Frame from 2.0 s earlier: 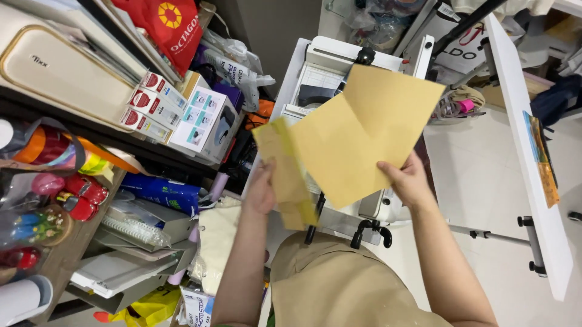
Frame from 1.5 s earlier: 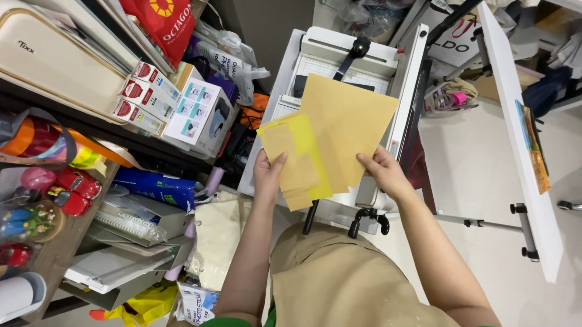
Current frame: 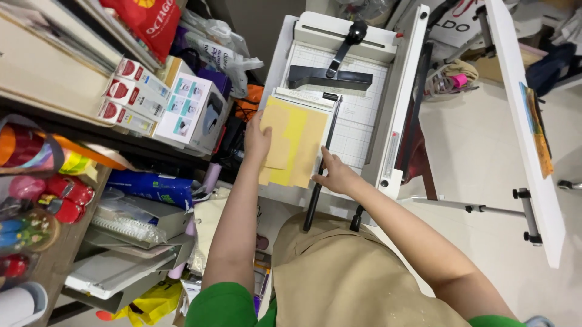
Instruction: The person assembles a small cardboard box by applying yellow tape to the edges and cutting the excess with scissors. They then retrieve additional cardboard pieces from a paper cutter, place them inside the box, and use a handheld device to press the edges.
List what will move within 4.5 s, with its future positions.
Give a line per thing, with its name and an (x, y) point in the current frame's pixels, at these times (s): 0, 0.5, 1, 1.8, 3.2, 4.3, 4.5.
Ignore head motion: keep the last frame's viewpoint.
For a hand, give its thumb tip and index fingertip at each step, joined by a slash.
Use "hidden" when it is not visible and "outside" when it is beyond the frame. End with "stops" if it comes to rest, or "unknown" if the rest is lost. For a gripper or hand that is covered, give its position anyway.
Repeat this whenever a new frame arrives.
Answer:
small rectangular kraft strip: (277, 153) (282, 150) (273, 151) (295, 299) outside outside outside
left hand: (268, 128)/(261, 112) (267, 131)/(259, 121) (265, 143)/(256, 136) (288, 312)/(281, 311) outside outside outside
right hand: (314, 179)/(324, 150) (338, 191)/(336, 171) (338, 194)/(332, 180) (316, 276)/(311, 270) outside outside outside

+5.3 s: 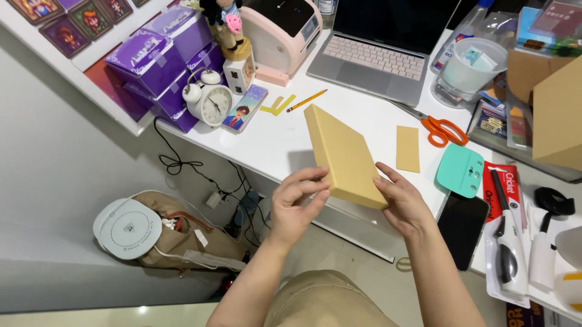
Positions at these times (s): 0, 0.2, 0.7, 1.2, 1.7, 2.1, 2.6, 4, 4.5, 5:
square kraft box lid: (344, 156) (345, 155) (361, 153) (323, 163) (289, 140) (358, 141) (370, 144) (367, 149) (373, 144) (421, 117)
open kraft cardboard box: (560, 116) (560, 116) (560, 116) outside (377, 163) (349, 194) (349, 194) (355, 197) (365, 199) (354, 190)
left hand: (330, 192)/(328, 181) (329, 192)/(324, 182) (301, 191)/(299, 145) (291, 177)/(293, 159) (245, 146)/(247, 119) (313, 126)/(310, 94) (336, 126)/(329, 100) (321, 184)/(319, 135) (342, 186)/(317, 139) (338, 188)/(337, 124)
right hand: (376, 181)/(380, 166) (372, 184)/(372, 167) (392, 184)/(409, 144) (577, 125)/outside (400, 206)/(407, 208) (430, 178)/(426, 139) (406, 163)/(428, 133) (407, 159)/(413, 142) (431, 156)/(416, 135) (453, 162)/(461, 125)

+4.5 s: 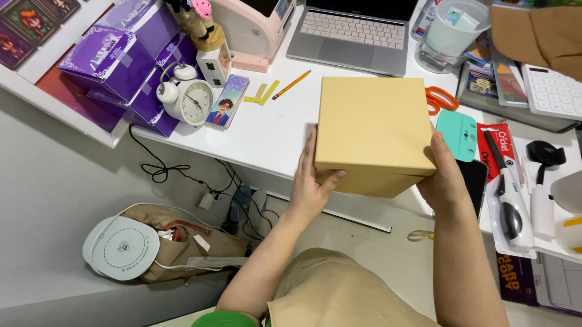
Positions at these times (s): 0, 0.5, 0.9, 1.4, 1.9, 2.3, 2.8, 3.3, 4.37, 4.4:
square kraft box lid: (375, 125) (429, 92) (491, 75) (470, 96) (477, 99) (482, 96) (462, 112) (428, 117) stops
open kraft cardboard box: (373, 183) (366, 178) (366, 178) (378, 142) (380, 142) (380, 142) (363, 142) (353, 150) (354, 142) (355, 143)
left hand: (346, 172)/(314, 128) (349, 178)/(339, 110) (338, 178)/(339, 162) (335, 167)/(336, 173) (327, 168)/(330, 163) (337, 169)/(333, 175) (334, 178)/(321, 167) (334, 160)/(313, 159) (358, 194)/(342, 199) (359, 194)/(342, 200)
right hand: (436, 130)/(413, 110) (462, 134)/(463, 94) (509, 122)/(513, 94) (484, 129)/(492, 114) (491, 128)/(497, 119) (493, 127)/(502, 115) (469, 132)/(480, 123) (429, 144)/(453, 120) (357, 198)/(360, 200) (357, 197)/(361, 200)

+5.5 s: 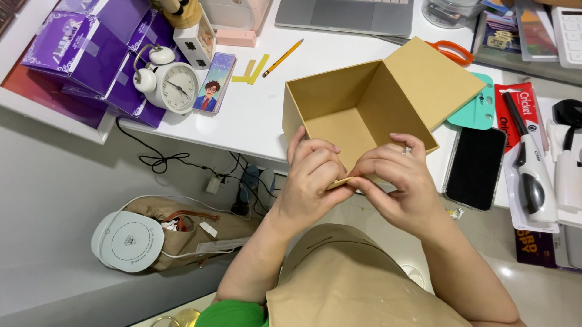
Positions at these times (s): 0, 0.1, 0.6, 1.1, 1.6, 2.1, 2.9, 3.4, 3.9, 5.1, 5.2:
open kraft cardboard box: (356, 121) (358, 122) (354, 143) (354, 144) (354, 141) (348, 127) (347, 121) (347, 120) (349, 121) (317, 112) (317, 112)
left hand: (358, 176)/(336, 182) (359, 177)/(337, 182) (348, 162)/(320, 160) (331, 155)/(324, 164) (294, 175)/(323, 168) (344, 189)/(316, 178) (341, 192)/(314, 178) (340, 194)/(317, 181) (337, 189)/(315, 183) (288, 152)/(252, 109) (309, 161)/(252, 110)
right hand: (351, 178)/(356, 182) (357, 175)/(357, 182) (380, 144)/(381, 139) (372, 149)/(374, 146) (376, 159)/(377, 157) (375, 168)/(362, 166) (335, 187)/(325, 190) (327, 191)/(330, 194) (320, 191)/(328, 189) (470, 119)/(467, 106) (484, 105)/(492, 94)

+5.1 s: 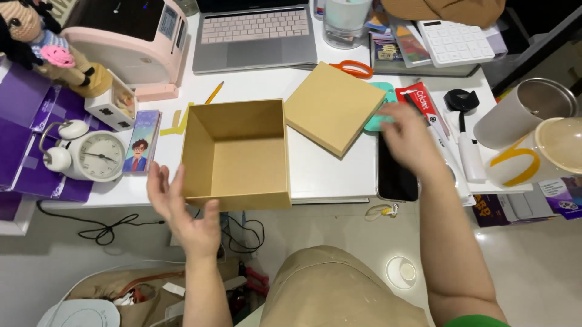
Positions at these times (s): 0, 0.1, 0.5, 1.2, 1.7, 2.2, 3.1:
open kraft cardboard box: (236, 153) (236, 153) (238, 147) (257, 145) (256, 146) (258, 145) (265, 141)
teal plastic scraper: (382, 104) (382, 104) (392, 88) (353, 127) (344, 137) (327, 155) (305, 170)
left hand: (218, 197)/(172, 165) (240, 200)/(172, 166) (314, 186)/(284, 172) (280, 197)/(272, 205) (280, 197)/(275, 202) (284, 195)/(276, 201) (283, 198)/(278, 196)
right hand: (381, 124)/(375, 112) (392, 108)/(396, 96) (397, 88)/(405, 75) (359, 133)/(380, 104) (352, 142)/(377, 113) (337, 160)/(367, 132) (314, 178)/(342, 146)

